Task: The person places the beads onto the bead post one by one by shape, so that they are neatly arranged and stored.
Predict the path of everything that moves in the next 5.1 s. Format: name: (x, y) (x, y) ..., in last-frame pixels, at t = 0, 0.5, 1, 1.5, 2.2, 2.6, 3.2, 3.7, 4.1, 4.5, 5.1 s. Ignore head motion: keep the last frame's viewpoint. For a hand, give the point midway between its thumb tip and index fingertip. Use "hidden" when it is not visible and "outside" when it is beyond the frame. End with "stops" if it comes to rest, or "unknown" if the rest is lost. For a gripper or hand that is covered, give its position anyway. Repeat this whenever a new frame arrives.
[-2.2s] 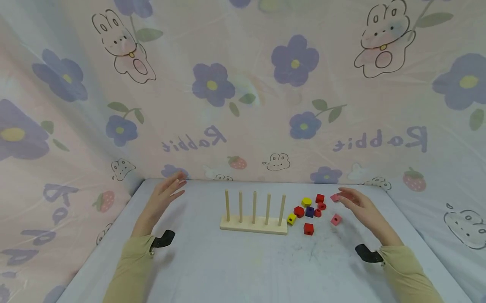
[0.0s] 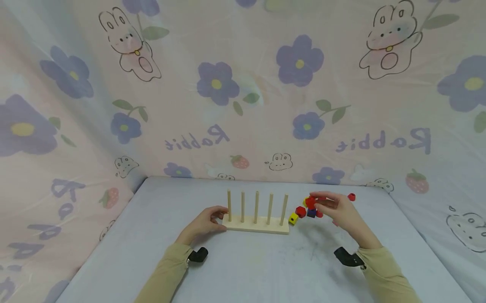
red cube bead: (311, 203) (277, 178) (233, 186) (227, 188) (229, 210) (230, 218) stops
dark purple cube bead: (311, 213) (311, 213) (311, 213) (311, 213) (311, 213) (311, 213) (311, 213) (311, 213) (311, 213) (312, 211) (310, 195)
right hand: (316, 203) (283, 179) (237, 186) (231, 189) (233, 209) (235, 217) (255, 224) (305, 220) (318, 215) (316, 212) (313, 195)

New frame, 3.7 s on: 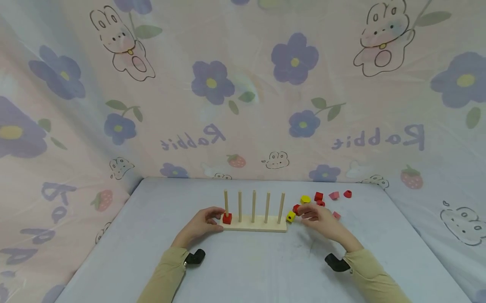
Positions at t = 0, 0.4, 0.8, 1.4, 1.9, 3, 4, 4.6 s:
dark purple cube bead: (309, 210) (309, 210) (309, 209) (307, 193) (283, 173) (225, 190) (227, 214) (227, 215)
right hand: (302, 218) (315, 212) (313, 210) (309, 193) (284, 173) (226, 190) (233, 211) (249, 223)

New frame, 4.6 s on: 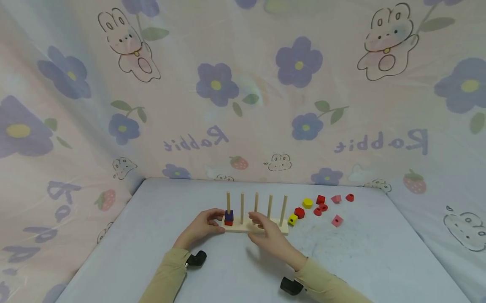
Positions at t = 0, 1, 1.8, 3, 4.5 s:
red cube bead: (320, 199) (320, 199) (321, 199) (270, 172) (228, 208)
right hand: (251, 225) (320, 193) (323, 200) (275, 174) (233, 208)

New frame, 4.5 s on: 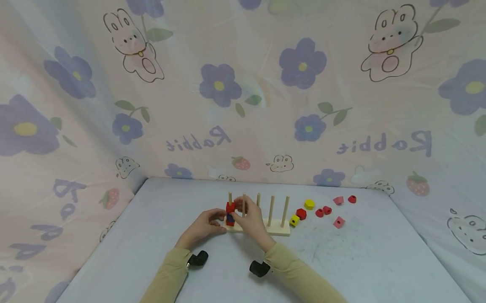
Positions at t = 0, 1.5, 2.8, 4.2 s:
yellow hexagonal bead: (295, 221) (295, 221) (295, 193) (244, 202)
right hand: (235, 208) (299, 219) (300, 196) (249, 203)

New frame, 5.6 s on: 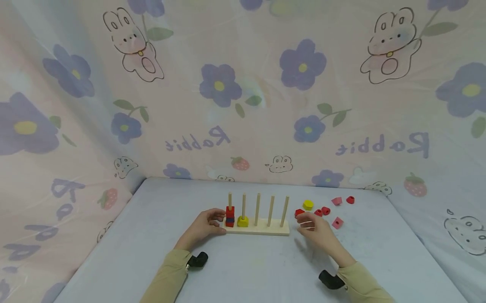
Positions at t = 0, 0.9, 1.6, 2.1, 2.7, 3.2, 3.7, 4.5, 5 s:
red hexagonal bead: (299, 214) (299, 215) (298, 216) (300, 206) (293, 177) (259, 184) (246, 192) (244, 211) (244, 216)
right hand: (300, 226) (305, 215) (302, 218) (304, 207) (296, 177) (262, 186) (249, 192) (248, 211) (253, 220)

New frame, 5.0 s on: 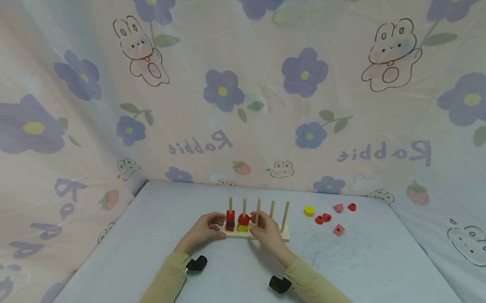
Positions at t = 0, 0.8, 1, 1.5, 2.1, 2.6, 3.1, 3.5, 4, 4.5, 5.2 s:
yellow hexagonal bead: (309, 211) (309, 211) (309, 211) (309, 211) (308, 210) (308, 212) (304, 215) (299, 216) (300, 209) (301, 189) (257, 193)
right hand: (253, 223) (301, 230) (314, 222) (313, 210) (310, 209) (310, 213) (306, 216) (301, 218) (304, 208) (306, 189) (262, 191)

